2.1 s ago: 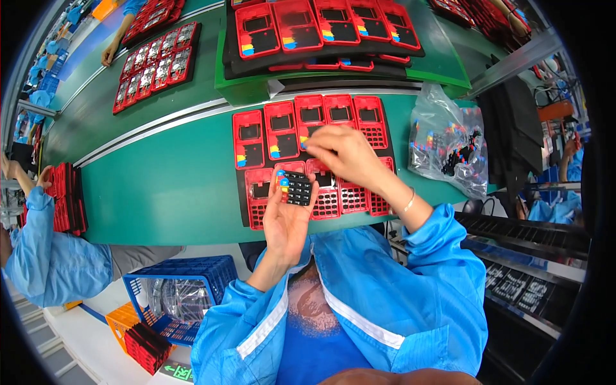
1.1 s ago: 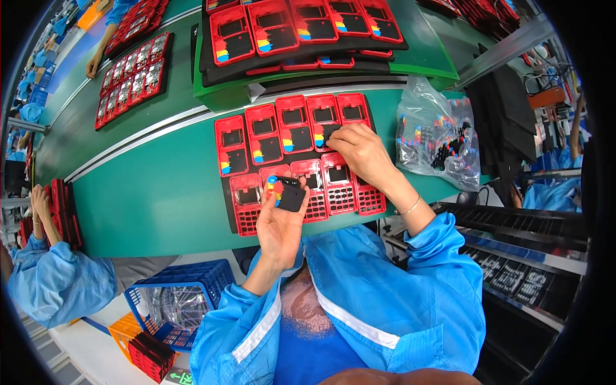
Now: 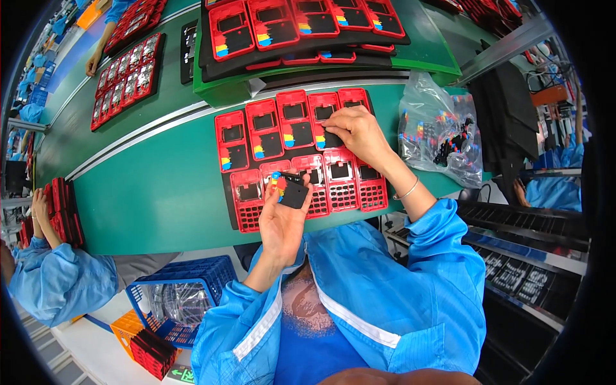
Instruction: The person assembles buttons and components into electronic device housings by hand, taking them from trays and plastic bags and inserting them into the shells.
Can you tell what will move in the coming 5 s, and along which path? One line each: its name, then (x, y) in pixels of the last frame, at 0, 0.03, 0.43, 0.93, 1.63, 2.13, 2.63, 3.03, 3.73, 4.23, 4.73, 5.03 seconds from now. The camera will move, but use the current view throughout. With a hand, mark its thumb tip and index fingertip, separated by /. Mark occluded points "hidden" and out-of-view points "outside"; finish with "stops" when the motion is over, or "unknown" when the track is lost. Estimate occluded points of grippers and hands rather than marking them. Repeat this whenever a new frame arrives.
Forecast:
black keypad with colored keys: (293, 194) (293, 195) (294, 192) (310, 188) (360, 130) stops
black keypad with colored keys: hidden hidden hidden (287, 185) (296, 186) (299, 186) (290, 191) (250, 211) (253, 213) hidden hidden hidden
black keypad with colored keys: hidden hidden hidden hidden hidden hidden hidden (212, 229) (220, 231) (248, 230) (278, 209) (277, 212)
left hand: (274, 190)/(278, 176) (274, 190)/(277, 176) (271, 186)/(283, 171) (273, 183)/(286, 166) (274, 184)/(287, 171) (279, 182)/(293, 169) (275, 196)/(272, 177) (201, 232)/(204, 213) (208, 232)/(211, 216) (236, 236)/(234, 208) (273, 227)/(264, 206) (266, 227)/(257, 205)
right hand: (332, 129)/(327, 124) (331, 130)/(327, 124) (336, 140)/(328, 132) (319, 179)/(319, 171) (363, 122)/(362, 118) (366, 130)/(363, 123) (296, 193)/(292, 180) (265, 216)/(260, 210) (269, 233)/(258, 222) (257, 221)/(251, 208) (285, 206)/(286, 197) (284, 206)/(284, 197)

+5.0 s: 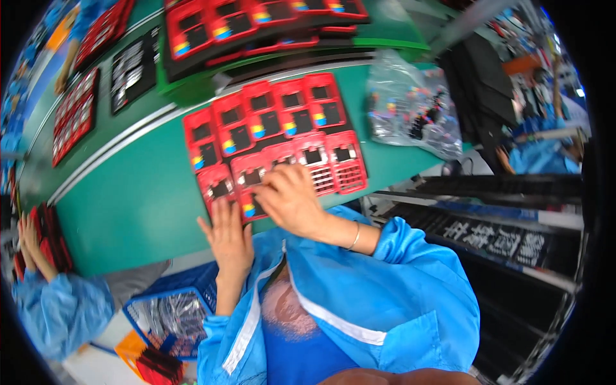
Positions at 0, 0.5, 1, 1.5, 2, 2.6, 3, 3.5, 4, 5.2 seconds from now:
small bunch of black keypads: hidden hidden hidden (406, 128) (444, 118) (277, 198) (278, 203) (287, 204) (288, 196) (249, 228)
left hand: (248, 224)/(235, 202) (268, 216)/(266, 194) (270, 214)/(264, 190) (271, 217)/(265, 192) (273, 221)/(265, 191) (271, 191)/(272, 168) (272, 195)/(273, 173) (282, 198)/(281, 177) (272, 191)/(279, 168) (247, 232)/(237, 212)
right hand: (263, 199)/(261, 190) (417, 120)/(419, 118) (388, 122)/(383, 111) (389, 128)/(390, 125) (446, 133)/(451, 123) (372, 63)/(373, 44) outside outside outside (294, 196)/(275, 186)

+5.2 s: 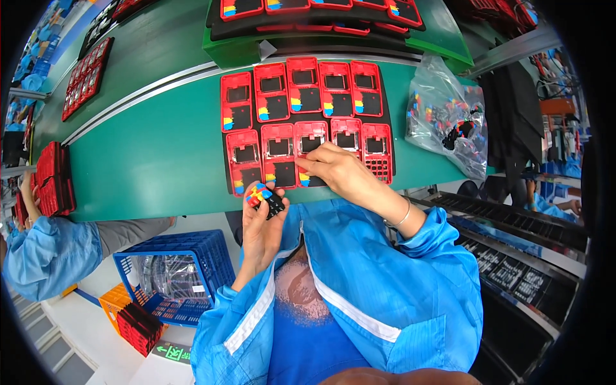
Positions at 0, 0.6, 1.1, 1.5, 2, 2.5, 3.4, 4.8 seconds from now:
small bunch of black keypads: (265, 199) (274, 198) (282, 194) (288, 198) (289, 196) (294, 185) hidden hidden
black keypad with colored keys: hidden hidden (286, 199) (309, 206) (347, 168) stops
black keypad with colored keys: hidden hidden hidden hidden hidden (314, 192) (380, 171) hidden
left hand: (262, 203)/(256, 181) (269, 201)/(265, 178) (261, 193)/(271, 169) (272, 196)/(282, 177) (273, 192)/(282, 177) (288, 190)/(294, 168) (362, 198)/(364, 189) (362, 178)/(373, 166)
right hand: (317, 176)/(301, 162) (324, 181)/(316, 173) (299, 199)/(294, 181) (321, 207)/(325, 198) (347, 188)/(343, 173) (324, 197)/(327, 178) (389, 173)/(389, 160) (386, 173)/(385, 152)

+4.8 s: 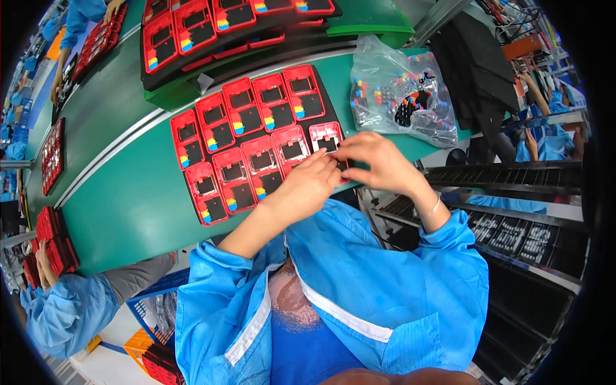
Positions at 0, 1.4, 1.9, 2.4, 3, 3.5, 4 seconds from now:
left hand: (324, 180)/(333, 166) (245, 152)/(243, 135) (276, 129)/(282, 113) (277, 135)/(285, 113) (239, 143)/(234, 125) (229, 151)/(228, 131) (235, 150)/(229, 132)
right hand: (347, 169)/(340, 149) (332, 108)/(329, 103) (317, 110)/(306, 104) (301, 120)/(293, 111) (333, 110)/(324, 104) (267, 121)/(263, 118) (268, 130)/(263, 124)

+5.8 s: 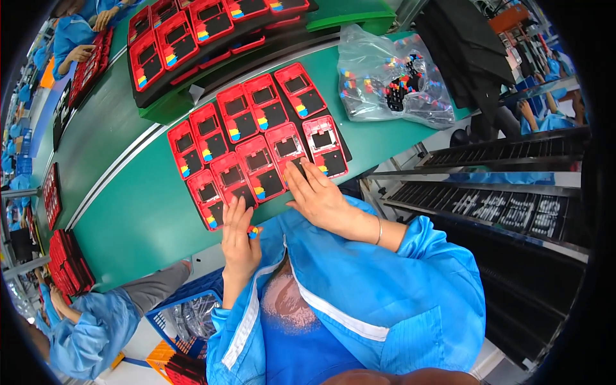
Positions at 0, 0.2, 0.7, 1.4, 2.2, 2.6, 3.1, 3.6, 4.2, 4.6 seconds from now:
black tray of red housings: (256, 138) (256, 138) (256, 138) (256, 138) (248, 162) (183, 25) (207, 21) (204, 6) stops
black keypad with colored keys: (272, 116) (272, 116) (272, 116) (272, 116) (275, 128) outside hidden hidden hidden hidden
black keypad with colored keys: (309, 103) (309, 103) (309, 103) (309, 103) (325, 107) outside hidden hidden hidden hidden
black keypad with colored keys: (218, 216) (218, 216) (218, 216) (218, 216) (205, 273) (117, 167) hidden hidden hidden hidden
black keypad with colored keys: (244, 198) (244, 198) (244, 198) (244, 198) (241, 252) (159, 128) hidden hidden hidden hidden
small bunch of black keypads: (253, 233) (253, 234) (256, 229) (199, 222) (155, 239) (78, 132) hidden hidden hidden hidden
black keypad with colored keys: (269, 185) (269, 185) (269, 185) (269, 185) (281, 226) (213, 86) hidden hidden hidden hidden
black keypad with colored keys: (300, 171) (300, 171) (300, 171) (300, 171) (326, 205) (283, 58) hidden hidden hidden hidden
black keypad with colored keys: (332, 164) (332, 164) (332, 164) (344, 173) (365, 190) (352, 44) hidden hidden hidden hidden
left hand: (256, 226)/(250, 208) (257, 226)/(248, 209) (259, 223)/(253, 205) (204, 217)/(193, 207) (177, 227)/(158, 221) (93, 111)/(88, 114) (118, 53)/(120, 56) (287, 26)/(307, 9) (284, 30)/(304, 15) (276, 30)/(286, 22)
right hand: (292, 204)/(289, 174) (288, 214)/(290, 174) (297, 212)/(291, 174) (317, 192)/(322, 160) (341, 164)/(348, 104) (309, 2)/outside outside outside outside outside

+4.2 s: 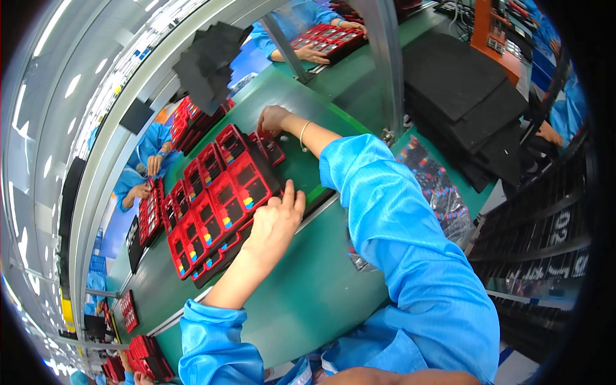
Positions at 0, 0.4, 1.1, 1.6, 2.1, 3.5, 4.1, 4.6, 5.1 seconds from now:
small bunch of black keypads: hidden hidden hidden hidden (310, 275) (354, 302) (343, 302) (330, 303) (280, 336)
red device housing: (269, 148) (263, 145) (260, 152) (250, 142) hidden hidden hidden hidden hidden
large bunch of black keypads: hidden hidden hidden hidden hidden (419, 200) (411, 214) (400, 234) (275, 333)
left hand: (284, 213)/(296, 191) (279, 215)/(285, 201) (253, 207)/(266, 191) (255, 215)/(270, 193) (322, 276)/(312, 255) (357, 301)/(359, 291) (340, 302)/(344, 292) (319, 302)/(327, 289) (268, 336)/(276, 313)
right hand: (262, 130)/(258, 131) (258, 133)/(258, 132) (260, 134)/(260, 134) (246, 136)/(248, 135) (281, 128)/(277, 116) (416, 218)/(417, 201) (415, 229)/(413, 199) (403, 252)/(398, 215) (282, 350)/(260, 338)

